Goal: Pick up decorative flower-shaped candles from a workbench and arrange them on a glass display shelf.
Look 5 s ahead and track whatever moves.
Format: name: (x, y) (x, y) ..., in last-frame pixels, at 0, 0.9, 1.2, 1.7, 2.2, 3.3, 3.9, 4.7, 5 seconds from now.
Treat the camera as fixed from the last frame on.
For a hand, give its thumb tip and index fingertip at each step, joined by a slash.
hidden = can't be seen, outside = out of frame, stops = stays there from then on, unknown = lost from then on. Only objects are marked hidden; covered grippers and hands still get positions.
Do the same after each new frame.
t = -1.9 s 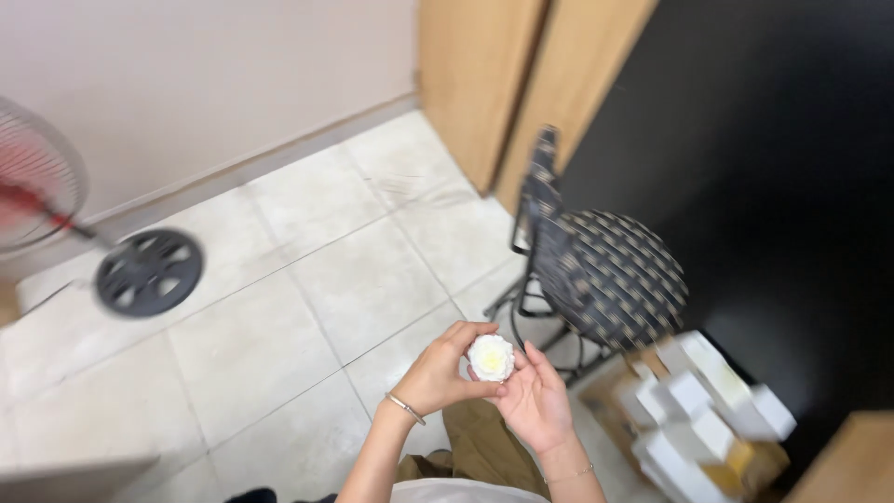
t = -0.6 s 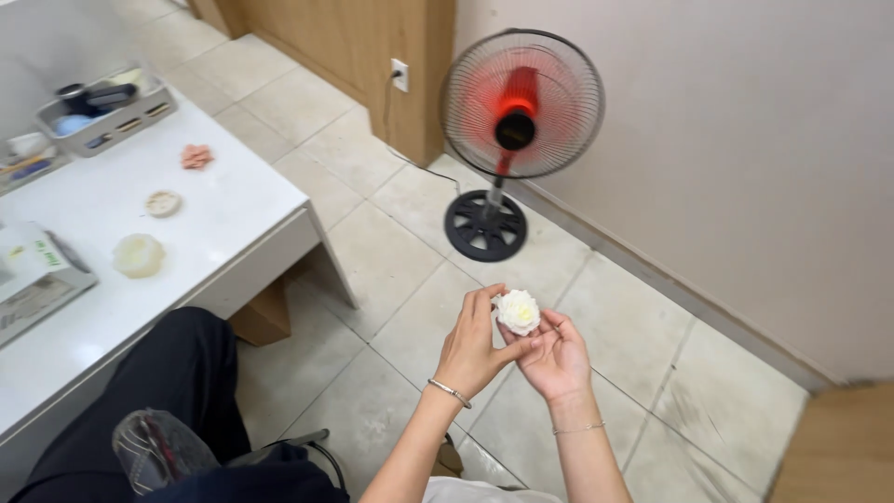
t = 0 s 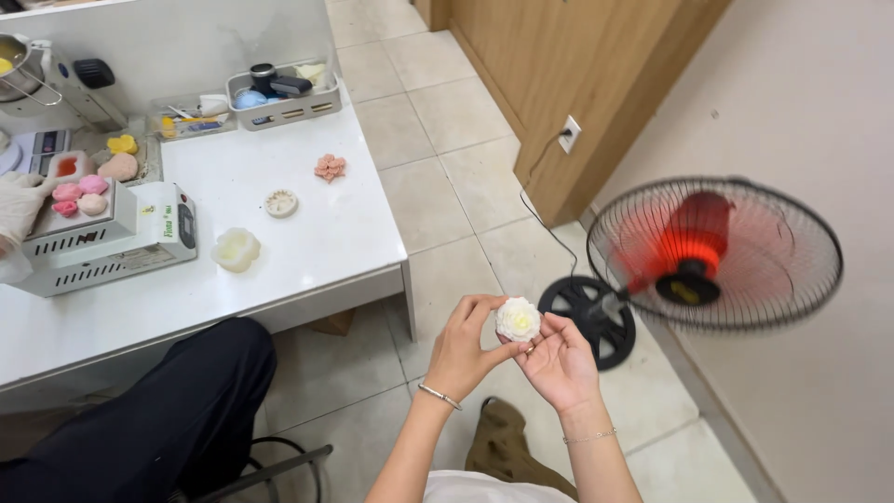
white rose-shaped candle with pale yellow center: (518, 320) (480, 29) outside outside outside outside outside outside outside
left hand: (525, 348)/(504, 306) (490, 69)/(466, 54) (469, 10)/outside outside outside outside outside outside outside
right hand: (551, 315)/(521, 307) (500, 63)/(479, 69) (478, 14)/(461, 20) outside outside outside outside outside outside

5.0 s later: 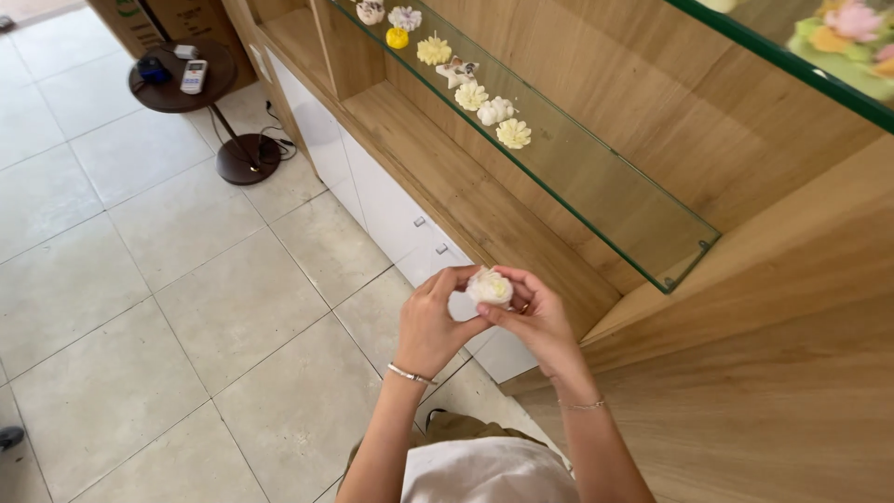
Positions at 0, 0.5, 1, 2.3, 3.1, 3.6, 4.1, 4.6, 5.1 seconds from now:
white rose-shaped candle with pale yellow center: (489, 288) (539, 127) (547, 100) (589, 161) hidden hidden hidden hidden hidden
left hand: (491, 313)/(476, 274) (523, 191)/(537, 143) (516, 143)/(527, 109) (593, 496)/(628, 499) outside outside unknown
right hand: (483, 308)/(492, 271) (527, 188)/(559, 159) (535, 166)/(570, 139) outside outside outside unknown

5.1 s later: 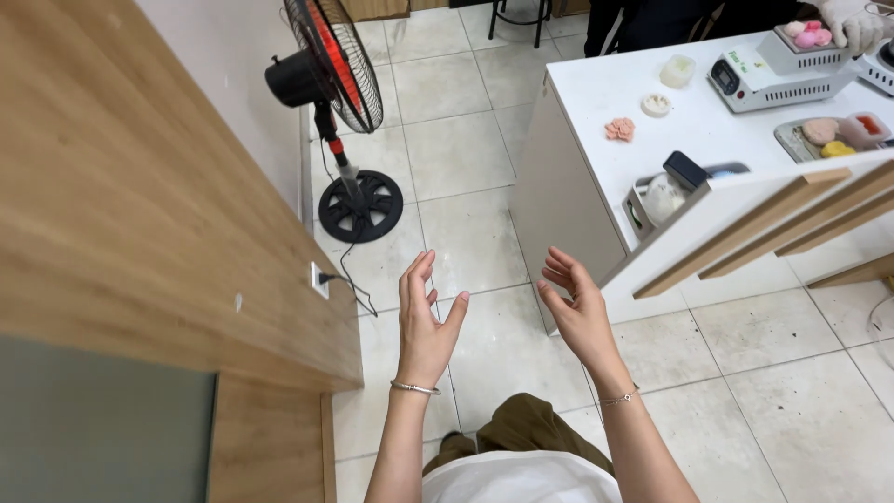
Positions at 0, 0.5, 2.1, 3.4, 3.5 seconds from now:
left hand: (467, 295)/(433, 251) (460, 107)/(433, 76) outside outside outside
right hand: (542, 282)/(551, 247) (523, 98)/(524, 81) outside outside outside

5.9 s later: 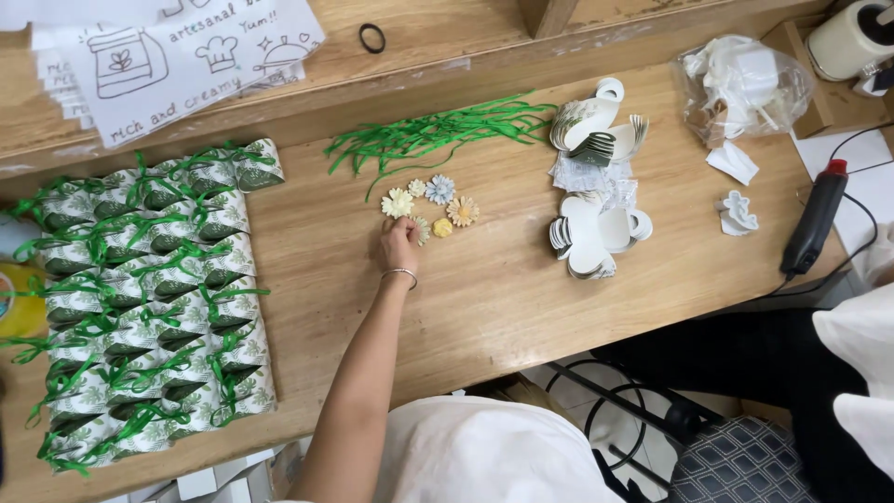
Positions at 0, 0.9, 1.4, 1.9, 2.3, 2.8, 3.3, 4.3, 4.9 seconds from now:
pale green daisy candle with yellow center: (418, 229) (437, 267) (376, 360) outside outside outside outside outside outside
left hand: (419, 228)/(415, 226) (438, 265)/(427, 261) (410, 342)/(376, 334) outside outside outside outside outside outside

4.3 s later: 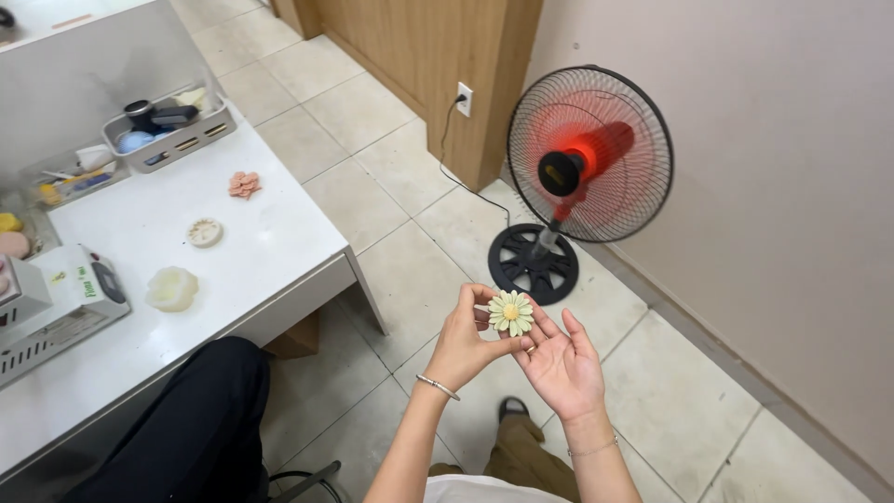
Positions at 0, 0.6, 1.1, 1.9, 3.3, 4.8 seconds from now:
pale green daisy candle with yellow center: (510, 312) (486, 138) (413, 61) outside outside outside
left hand: (529, 342)/(492, 299) (508, 149)/(470, 135) (424, 65)/(397, 50) outside outside outside
right hand: (566, 311)/(525, 296) (522, 123)/(489, 128) (444, 53)/(420, 55) outside outside outside

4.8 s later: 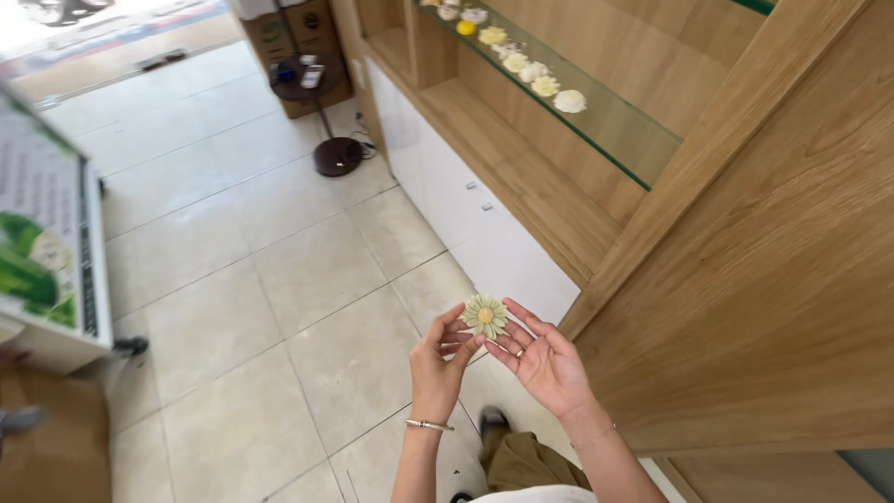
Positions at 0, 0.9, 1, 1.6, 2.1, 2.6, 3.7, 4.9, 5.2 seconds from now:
pale green daisy candle with yellow center: (485, 316) (569, 130) (577, 128) (594, 111) (595, 115) (595, 115) hidden hidden hidden
left hand: (484, 337)/(464, 306) (552, 139)/(558, 127) (559, 136)/(566, 123) (524, 145)/(534, 144) (543, 188)/(553, 193) (592, 309)/(597, 320) outside unknown
right hand: (532, 319)/(504, 302) (548, 142)/(583, 107) (557, 138)/(591, 106) (571, 121)/(610, 103) (580, 122)/(613, 111) (600, 361)/(612, 361) outside unknown

